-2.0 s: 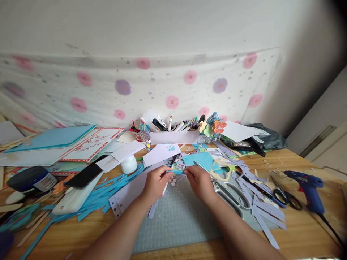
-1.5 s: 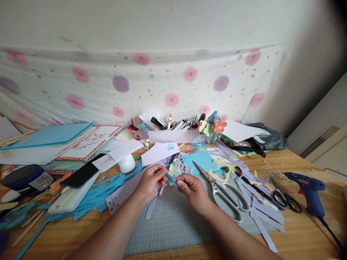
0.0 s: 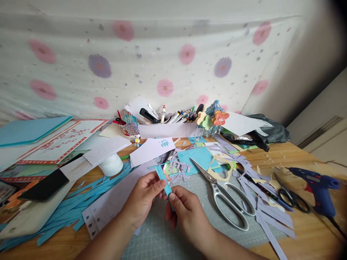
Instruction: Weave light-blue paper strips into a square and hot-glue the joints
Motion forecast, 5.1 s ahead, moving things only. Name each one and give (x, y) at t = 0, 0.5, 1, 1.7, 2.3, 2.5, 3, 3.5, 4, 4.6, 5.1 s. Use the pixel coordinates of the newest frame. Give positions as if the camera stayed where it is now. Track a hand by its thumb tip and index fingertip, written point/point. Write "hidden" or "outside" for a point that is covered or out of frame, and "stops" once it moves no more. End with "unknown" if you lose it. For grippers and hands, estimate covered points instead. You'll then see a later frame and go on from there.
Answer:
bunch of light-blue paper strips: (164, 181) (162, 184) (163, 184) (165, 191) (179, 195) (179, 192) (181, 186) (178, 183) (179, 188) (179, 186) (197, 191)
large silver scissors: (219, 189) (212, 182) (236, 179) (241, 155) (239, 157) stops
left hand: (167, 180)/(166, 184) (169, 180)/(168, 186) (169, 179)/(168, 186) (174, 186)/(173, 194) (181, 201)/(177, 210) (180, 201)/(175, 208) (182, 193)/(182, 200) (180, 188)/(178, 196) (180, 188)/(181, 198) (181, 187)/(180, 195) (176, 195)/(171, 206)
right hand: (165, 192)/(163, 205) (212, 186)/(211, 180) (223, 163)/(220, 163) (214, 151)/(212, 147) (182, 191)/(183, 194) (183, 187)/(184, 190) (182, 184)/(186, 188) (184, 181)/(184, 184) (184, 178)/(187, 186) (185, 180)/(186, 184) (202, 176)/(205, 178)

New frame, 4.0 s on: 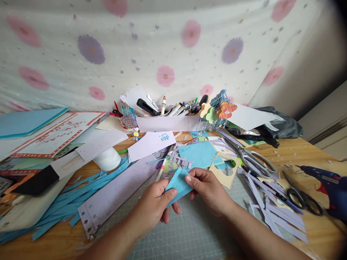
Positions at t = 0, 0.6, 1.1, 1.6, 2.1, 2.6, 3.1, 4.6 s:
bunch of light-blue paper strips: (179, 186) (178, 183) (199, 190) (191, 203) (185, 199) (184, 201) stops
left hand: (179, 186)/(181, 196) (180, 185)/(180, 192) (176, 192)/(170, 203) (190, 204)/(183, 209) (187, 198)/(182, 208) (185, 196)/(181, 209) (185, 195)/(181, 208) (187, 202)/(178, 207)
right hand: (185, 176)/(187, 183) (185, 179)/(187, 182) (205, 174)/(208, 176) (194, 183)/(198, 186) (190, 184)/(193, 183) (190, 187)/(192, 184) (190, 186)/(193, 184) (189, 191)/(194, 187)

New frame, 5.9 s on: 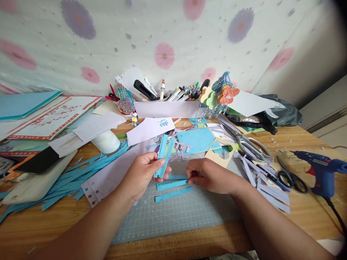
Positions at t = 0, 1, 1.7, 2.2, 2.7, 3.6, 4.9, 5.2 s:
bunch of light-blue paper strips: (163, 157) (174, 164) (177, 166) (181, 159) (184, 157) (176, 169) (190, 157) (190, 156)
left hand: (168, 159)/(164, 164) (176, 169)/(174, 173) (180, 171)/(180, 173) (170, 159)/(174, 162) (170, 160)/(173, 165) (176, 166)/(177, 175) (168, 178)/(167, 181) (168, 173)/(166, 180)
right hand: (191, 181)/(192, 183) (180, 163)/(184, 164) (174, 166)/(175, 170) (182, 156)/(184, 160) (185, 154)/(187, 158) (175, 171)/(175, 171) (188, 155)/(191, 156) (188, 155)/(191, 157)

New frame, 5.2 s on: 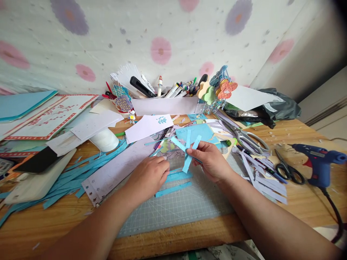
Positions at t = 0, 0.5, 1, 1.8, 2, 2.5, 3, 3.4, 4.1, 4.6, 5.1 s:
bunch of light-blue paper strips: (189, 152) (194, 146) (196, 143) (174, 163) (174, 164) (175, 165) (174, 163) (175, 164) (177, 165) (177, 162) (175, 161)
left hand: (167, 169)/(165, 176) (164, 170)/(172, 170) (168, 166)/(168, 173) (171, 157)/(171, 158) (171, 157)/(170, 162) (173, 158)/(168, 169) (173, 158)/(172, 167) (174, 158)/(171, 170) (176, 160)/(178, 171) (177, 162)/(177, 172) (175, 159)/(174, 170)
right hand: (186, 151)/(189, 153) (192, 145)/(195, 148) (194, 143)/(197, 146) (173, 162)/(171, 164) (173, 167)/(170, 163) (171, 166)/(172, 165) (170, 164)/(174, 168) (171, 163)/(173, 166) (175, 159)/(176, 164) (174, 157)/(176, 163) (172, 162)/(174, 164)

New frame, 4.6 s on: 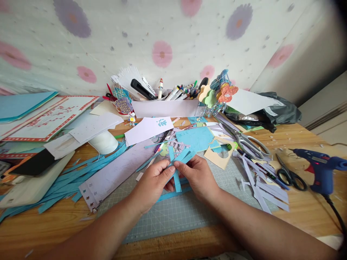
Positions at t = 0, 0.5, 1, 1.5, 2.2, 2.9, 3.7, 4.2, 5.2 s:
bunch of light-blue paper strips: (177, 166) (175, 165) (177, 168) (177, 171) (170, 161) (171, 164) (171, 164) (172, 165) (170, 172)
left hand: (178, 166)/(177, 177) (175, 163)/(174, 174) (179, 168)/(170, 179) (179, 172)/(173, 181) (171, 162)/(169, 169) (172, 162)/(174, 167) (172, 162)/(175, 171) (174, 164)/(176, 172) (176, 177)/(175, 184)
right hand: (174, 162)/(176, 168) (172, 166)/(174, 168) (184, 155)/(185, 156) (183, 156)/(187, 156) (177, 165)/(183, 169) (171, 163)/(175, 171) (171, 166)/(178, 170) (172, 166)/(175, 169) (170, 174)/(172, 176)

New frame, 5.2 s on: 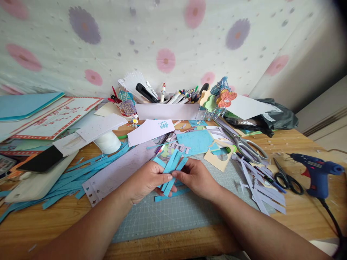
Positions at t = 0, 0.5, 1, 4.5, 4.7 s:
bunch of light-blue paper strips: (171, 171) (173, 171) (174, 172) (168, 153) (159, 150)
left hand: (177, 177)/(176, 183) (178, 176)/(177, 183) (179, 178)/(178, 185) (174, 155)/(173, 162) (167, 154)/(167, 160)

